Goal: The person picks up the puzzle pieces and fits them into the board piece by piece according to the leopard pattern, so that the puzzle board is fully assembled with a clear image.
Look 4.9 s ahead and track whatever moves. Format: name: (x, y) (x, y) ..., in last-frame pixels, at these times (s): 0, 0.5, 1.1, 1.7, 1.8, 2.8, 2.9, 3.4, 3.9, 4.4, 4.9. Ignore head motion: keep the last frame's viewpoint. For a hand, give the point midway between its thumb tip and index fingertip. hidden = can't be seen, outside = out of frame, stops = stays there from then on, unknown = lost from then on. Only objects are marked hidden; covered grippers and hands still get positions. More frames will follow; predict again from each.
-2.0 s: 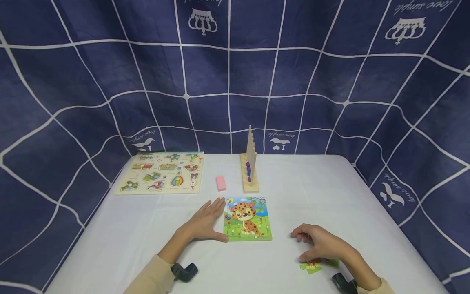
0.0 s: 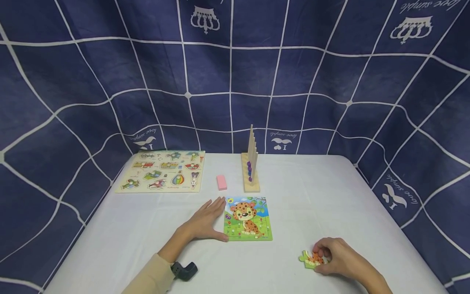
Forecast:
orange leopard-body puzzle piece: (312, 259) (308, 254) (295, 243) (276, 231) (273, 230) (250, 227) stops
right hand: (315, 268) (311, 263) (296, 250) (278, 236) (274, 235) (248, 233) stops

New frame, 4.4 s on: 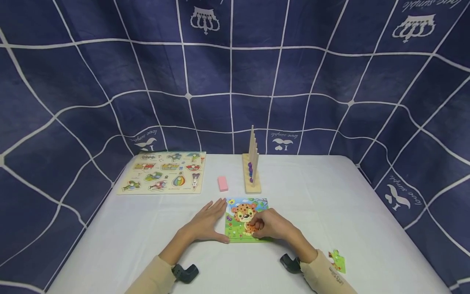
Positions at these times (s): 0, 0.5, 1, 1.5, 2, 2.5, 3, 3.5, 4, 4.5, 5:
green corner puzzle piece: (337, 261) (337, 261) (337, 261) (337, 261) (337, 261) (337, 261) (337, 261) (337, 261) (338, 260) (335, 258) (325, 254)
right hand: (250, 236) (250, 236) (251, 237) (256, 237) (275, 243) (298, 249) (329, 259) (338, 264) (337, 268) (336, 265) (324, 261)

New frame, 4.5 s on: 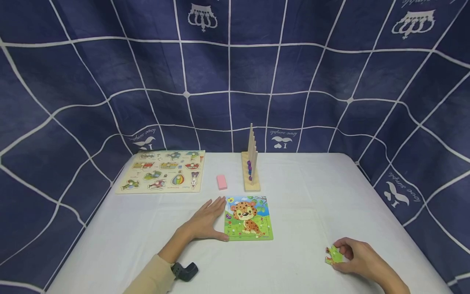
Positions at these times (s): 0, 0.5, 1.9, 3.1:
green corner puzzle piece: (334, 256) (324, 252) (264, 227) (264, 229)
right hand: (335, 263) (323, 259) (262, 229) (258, 232)

